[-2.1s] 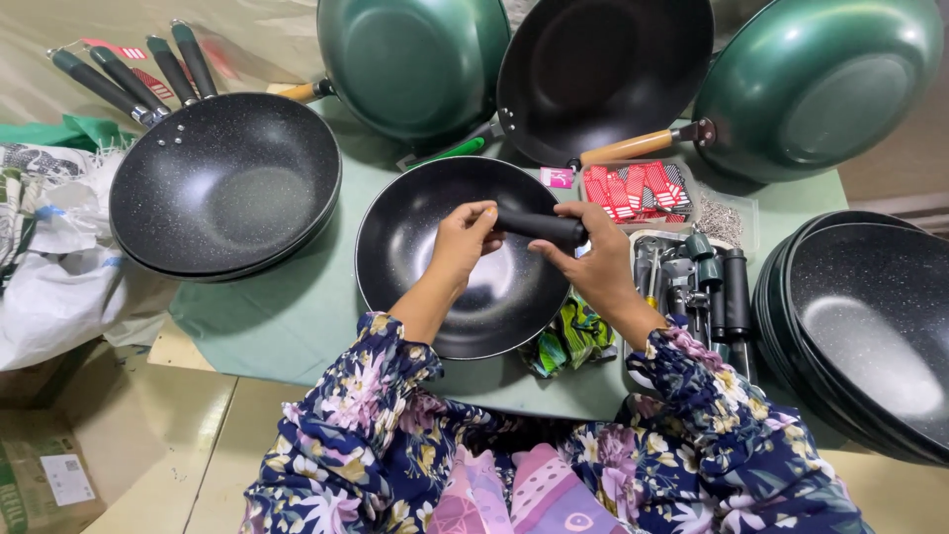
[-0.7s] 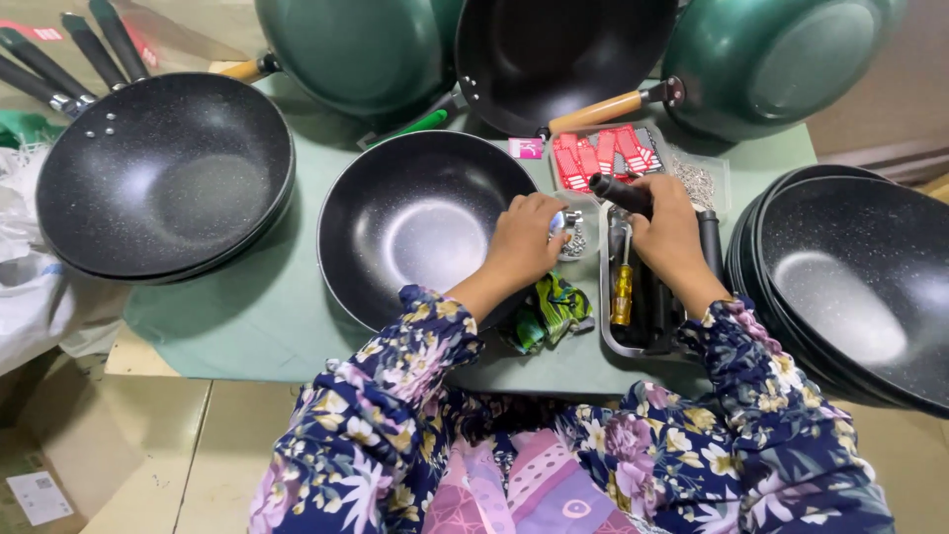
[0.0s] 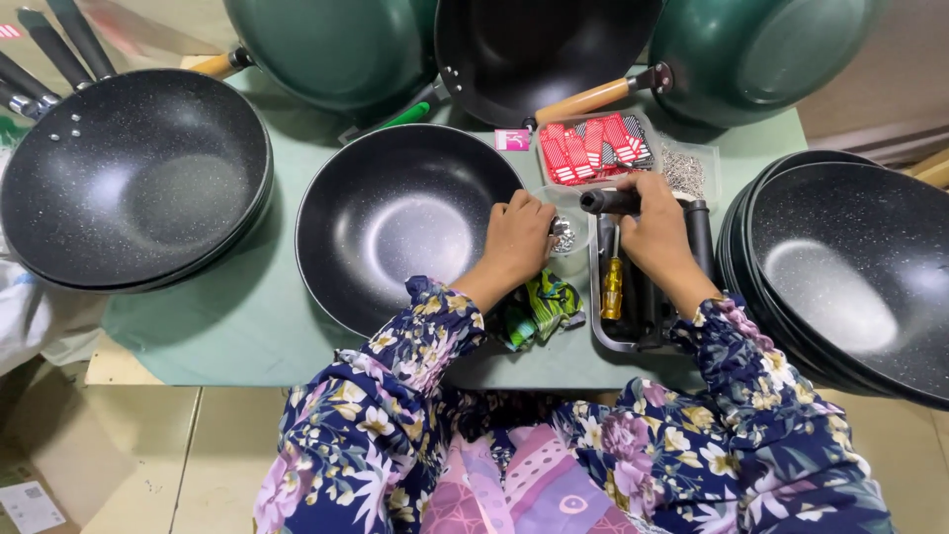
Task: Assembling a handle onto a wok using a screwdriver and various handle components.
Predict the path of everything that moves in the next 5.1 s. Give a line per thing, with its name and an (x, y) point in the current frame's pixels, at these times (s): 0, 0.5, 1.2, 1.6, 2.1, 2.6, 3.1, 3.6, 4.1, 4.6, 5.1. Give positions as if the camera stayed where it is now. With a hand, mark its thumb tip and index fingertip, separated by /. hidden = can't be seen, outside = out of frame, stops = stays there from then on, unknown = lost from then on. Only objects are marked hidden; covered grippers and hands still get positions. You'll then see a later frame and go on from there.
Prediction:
black cylindrical wok handle: (614, 202) (614, 215) (609, 226) (614, 228) (610, 230) (611, 229) (608, 231) (602, 225) (596, 226) (605, 225) (597, 229)
right hand: (622, 217)/(619, 188) (628, 233)/(621, 206) (614, 241)/(603, 218) (624, 239)/(615, 219) (614, 240)/(610, 220) (607, 244)/(606, 220) (600, 247)/(597, 221) (600, 241)/(594, 215) (593, 243)/(586, 216) (605, 241)/(598, 214) (594, 246)/(586, 217)

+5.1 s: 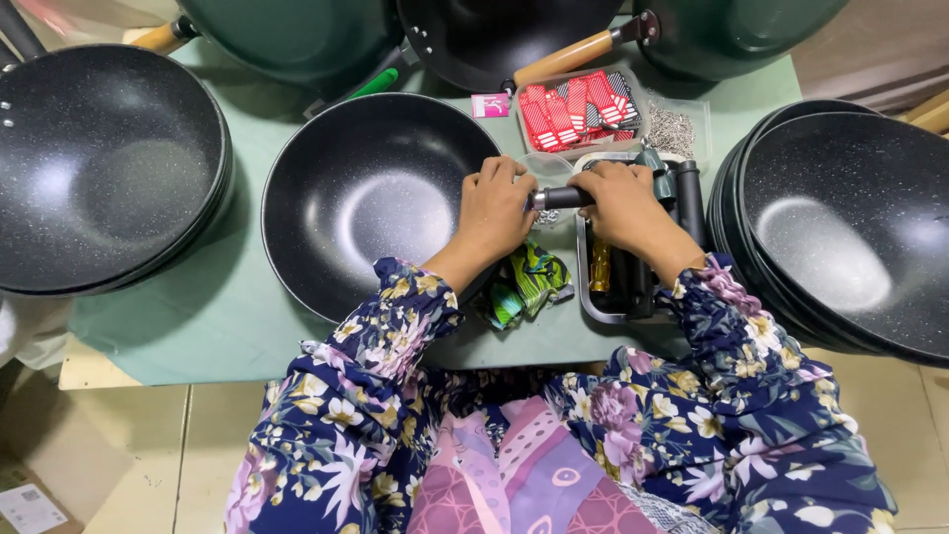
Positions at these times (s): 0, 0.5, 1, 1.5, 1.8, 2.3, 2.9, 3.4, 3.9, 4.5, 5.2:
right hand: (581, 215)/(573, 185) (585, 215)/(578, 186) (595, 212)/(587, 185) (594, 210)/(583, 184) (594, 207)/(582, 182) (590, 210)/(578, 182) (599, 211)/(586, 183) (586, 213)/(572, 186) (600, 212)/(588, 185) stops

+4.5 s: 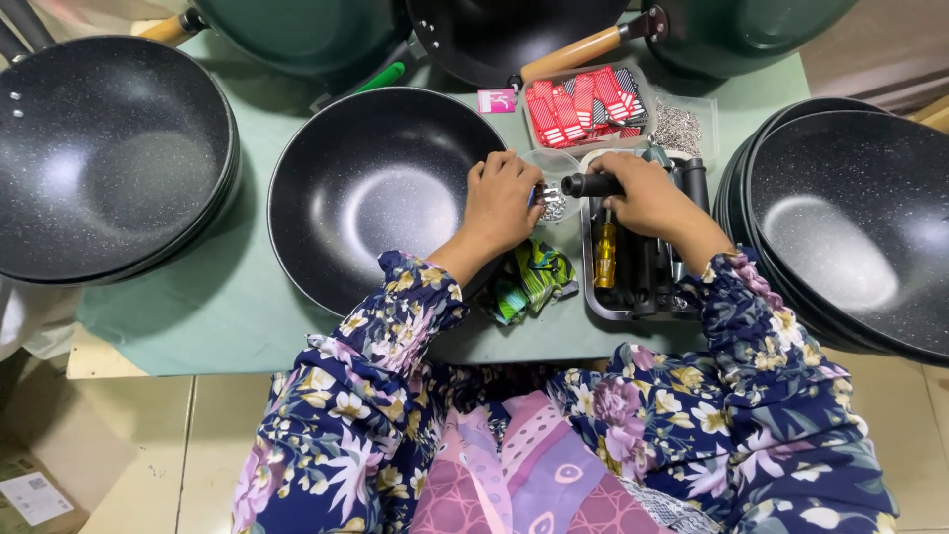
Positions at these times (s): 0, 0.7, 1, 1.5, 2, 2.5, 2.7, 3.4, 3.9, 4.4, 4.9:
black cylindrical wok handle: (605, 185) (598, 188) (599, 190) (588, 193) (592, 192) (590, 192) (598, 192) (595, 193) (596, 193) (598, 192) (588, 195)
right hand: (604, 204)/(590, 174) (608, 204)/(596, 179) (608, 207)/(592, 180) (591, 210)/(575, 183) (595, 211)/(580, 181) (594, 210)/(578, 181) (606, 209)/(590, 181) (595, 212)/(582, 183) (595, 211)/(581, 183) (599, 210)/(584, 182) (590, 212)/(573, 184)

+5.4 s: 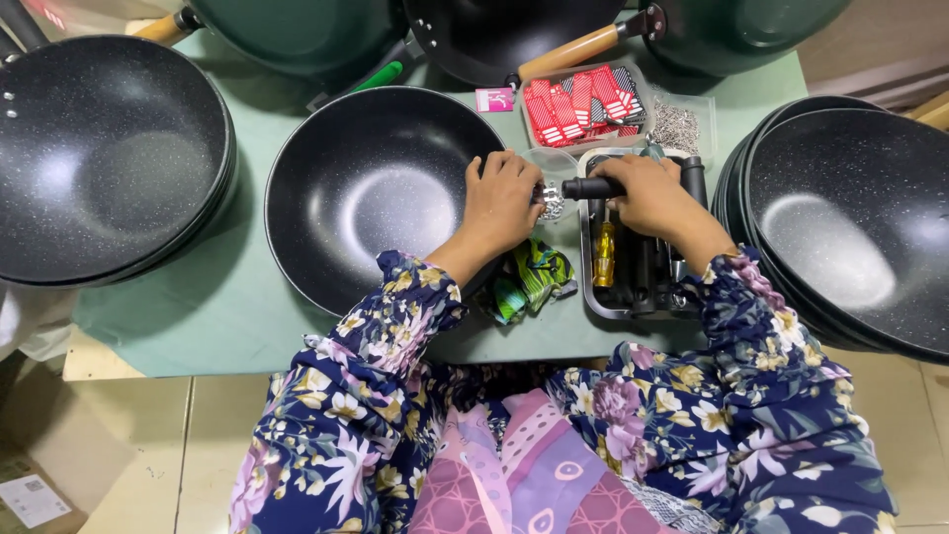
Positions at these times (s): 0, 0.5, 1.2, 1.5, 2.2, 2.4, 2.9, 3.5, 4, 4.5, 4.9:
black cylindrical wok handle: (607, 187) (602, 185) (598, 189) (593, 194) (597, 191) (589, 192) (594, 193) (602, 191) (587, 195) (601, 192) (588, 194)
right hand: (607, 206)/(594, 177) (598, 205)/(586, 175) (607, 206)/(589, 180) (594, 211)/(580, 183) (602, 208)/(585, 179) (590, 210)/(574, 183) (596, 210)/(582, 182) (604, 209)/(589, 182) (586, 210)/(570, 186) (607, 210)/(592, 182) (589, 212)/(574, 186)

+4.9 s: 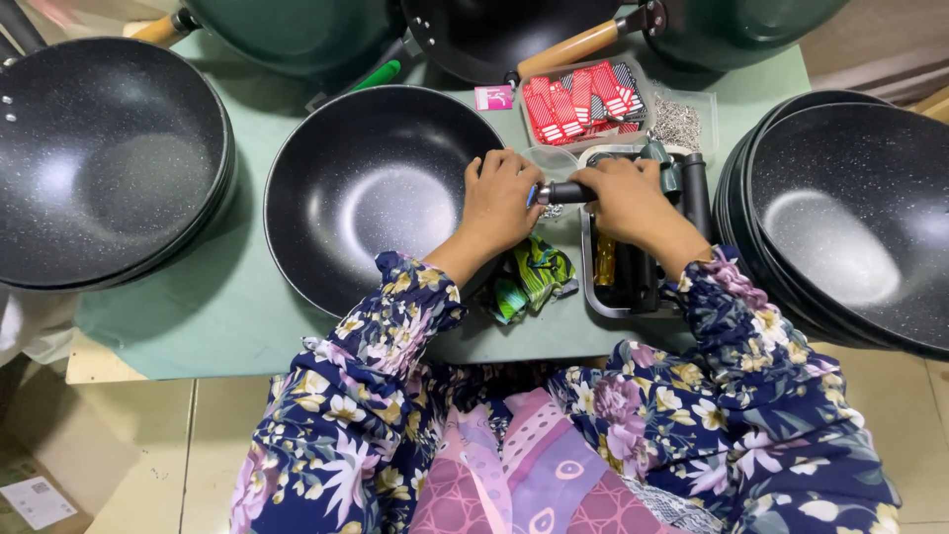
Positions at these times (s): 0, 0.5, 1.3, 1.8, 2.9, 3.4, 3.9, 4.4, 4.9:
black cylindrical wok handle: (587, 191) (599, 190) (588, 190) (610, 182) (590, 191) stops
right hand: (589, 210)/(574, 184) (603, 206)/(590, 180) (591, 209)/(576, 180) (604, 200)/(591, 173) (590, 210)/(573, 180) stops

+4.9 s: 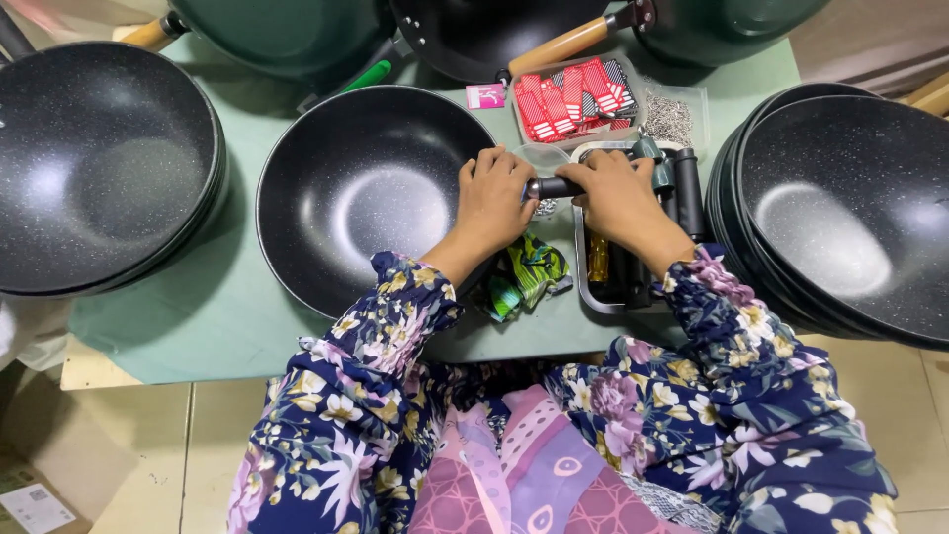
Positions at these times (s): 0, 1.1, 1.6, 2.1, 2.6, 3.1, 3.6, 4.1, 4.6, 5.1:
green handle end cap with metal hanging ring: hidden hidden hidden hidden hidden hidden hidden (663, 159) (706, 104) (604, 111)
left hand: (535, 203)/(529, 182) (626, 247)/(635, 236) (624, 243)/(630, 225) (624, 235)/(624, 212) (637, 236)/(628, 209) (638, 243)/(631, 214) (622, 242)/(618, 214) (619, 243)/(619, 213) (620, 245)/(626, 221) (568, 203)/(565, 144)
right hand: (576, 202)/(562, 177) (689, 177)/(675, 175) (665, 222)/(650, 216) (663, 212)/(662, 200) (644, 186)/(664, 174) (648, 191)/(667, 169) (647, 187)/(663, 169) (659, 178)/(677, 158) (696, 133)/(716, 96) (588, 138)/(621, 88)

